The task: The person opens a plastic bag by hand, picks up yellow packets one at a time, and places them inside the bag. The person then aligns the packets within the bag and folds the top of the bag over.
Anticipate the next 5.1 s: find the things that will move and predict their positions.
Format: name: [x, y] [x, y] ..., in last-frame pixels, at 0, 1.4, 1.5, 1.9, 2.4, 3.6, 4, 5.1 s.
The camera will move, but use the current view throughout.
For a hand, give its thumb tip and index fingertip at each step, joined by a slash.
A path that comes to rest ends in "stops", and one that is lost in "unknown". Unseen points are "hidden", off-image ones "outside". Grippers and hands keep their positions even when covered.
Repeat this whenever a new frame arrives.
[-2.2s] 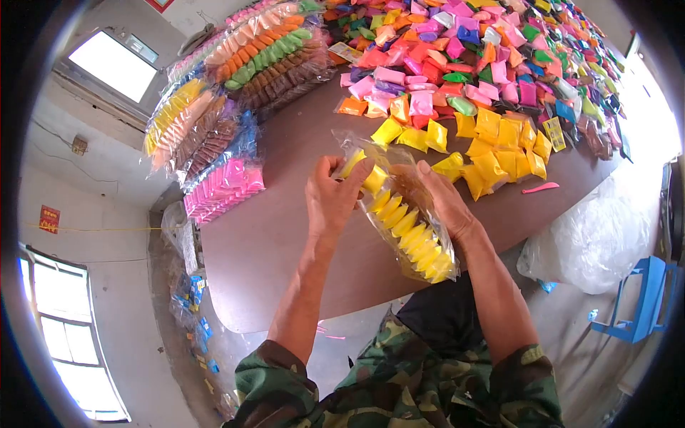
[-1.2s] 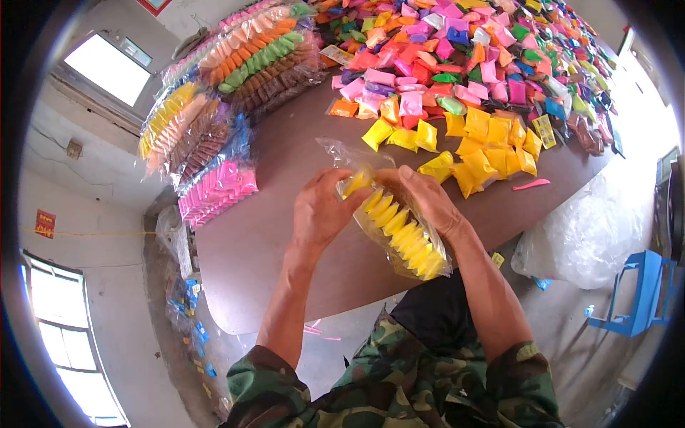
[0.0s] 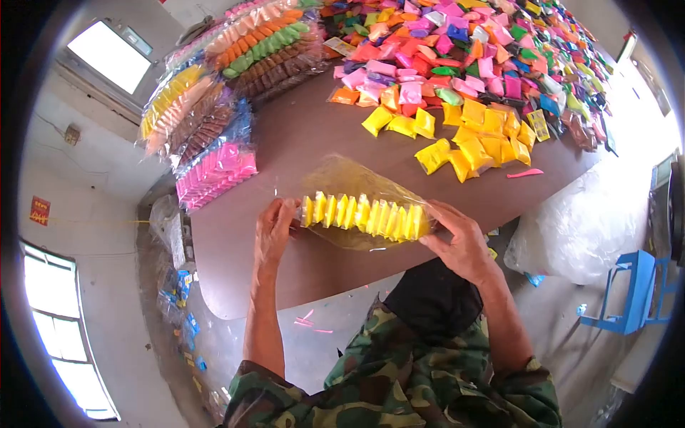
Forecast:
clear plastic bag of yellow packets: [362, 212] [359, 223] [357, 226] [357, 229] [357, 226] [350, 222] [329, 226] [357, 235]
left hand: [294, 203]/[297, 205] [313, 248]/[297, 220] [313, 250]/[297, 222] [309, 252]/[294, 225] [313, 251]/[297, 229] [408, 227]/[425, 211] [413, 237]/[427, 227] [280, 234]/[278, 227]
right hand: [426, 238]/[426, 204] [434, 223]/[431, 216] [433, 229]/[429, 218] [435, 235]/[433, 227] [429, 232]/[429, 223] [431, 230]/[427, 222] [432, 228]/[429, 222] [432, 222]/[427, 217]

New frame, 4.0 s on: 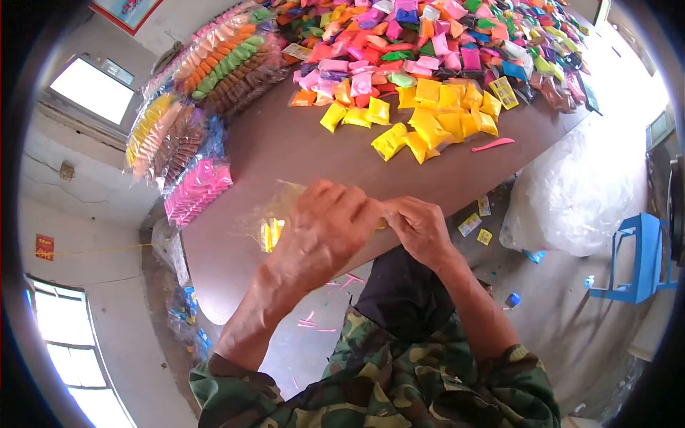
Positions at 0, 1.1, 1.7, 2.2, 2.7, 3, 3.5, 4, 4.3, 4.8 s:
clear plastic bag of yellow packets: [278, 223] [316, 229] [321, 232] [320, 229] [318, 237] [315, 239] [321, 239] [316, 241] stops
left hand: [356, 224]/[366, 211] [248, 236]/[246, 230] [292, 281]/[268, 236] [292, 268]/[270, 242] [276, 258]/[274, 248] [270, 251]/[273, 248] [274, 249]/[275, 245] [270, 249]/[272, 249] stops
right hand: [389, 214]/[385, 208] [389, 208]/[384, 203] [388, 206]/[384, 202] [389, 204]/[383, 199] [384, 206]/[378, 201] [381, 208]/[375, 204] [383, 212]/[374, 208] [376, 211]/[359, 205] [370, 208]/[364, 210] [370, 213]/[365, 206]

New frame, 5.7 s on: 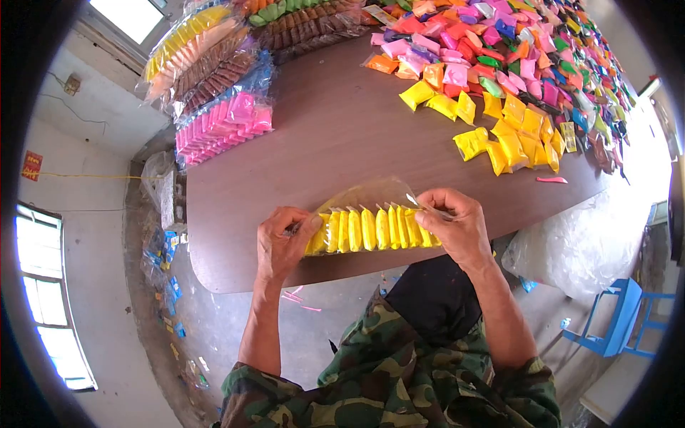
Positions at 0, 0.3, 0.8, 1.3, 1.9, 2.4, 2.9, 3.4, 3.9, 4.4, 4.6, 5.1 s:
clear plastic bag of yellow packets: [371, 227] [368, 227] [367, 229] [364, 230] [368, 229] [371, 238] [364, 246] [373, 244] [380, 243] [370, 245] [392, 233] [381, 241]
left hand: [314, 219]/[309, 219] [310, 218]/[309, 217] [306, 222]/[305, 214] [307, 229]/[301, 203] [334, 220]/[333, 210] [321, 253]/[334, 236] [342, 280]/[338, 251] [330, 275]/[337, 248] [332, 270]/[340, 247] [330, 272]/[338, 248] [329, 276]/[337, 252] [325, 269]/[314, 246]
right hand: [419, 214]/[418, 205] [420, 214]/[414, 203] [421, 218]/[420, 219] [420, 220]/[422, 224] [424, 223]/[421, 225] [423, 223]/[421, 223] [422, 222]/[420, 220] [445, 229]/[442, 222] [463, 243]/[456, 230] [415, 226]/[425, 224] [356, 278]/[351, 247] [364, 274]/[352, 253]

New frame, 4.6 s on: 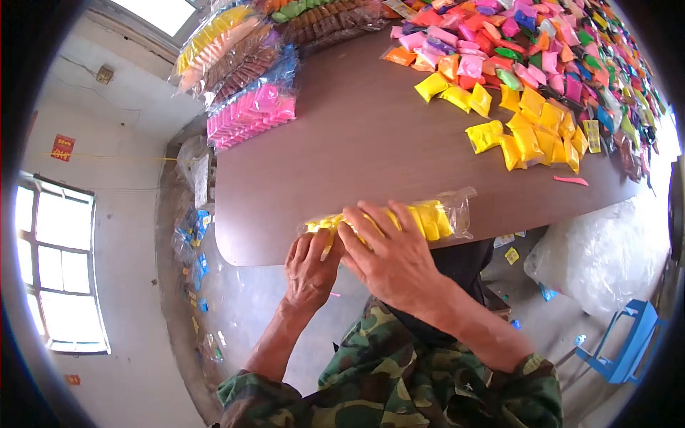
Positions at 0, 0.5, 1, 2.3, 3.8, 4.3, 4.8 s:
clear plastic bag of yellow packets: [394, 219] [382, 226] [379, 227] [391, 223] [391, 227] stops
left hand: [333, 256]/[341, 234] [330, 249]/[318, 225] [333, 250]/[308, 227] [355, 261]/[351, 230] [347, 248]/[353, 230] stops
right hand: [352, 258]/[349, 228] [364, 256]/[354, 235] [363, 254]/[351, 235] [367, 259]/[360, 238] [461, 214]/[464, 198] [484, 212]/[487, 208] [454, 235]/[464, 221]

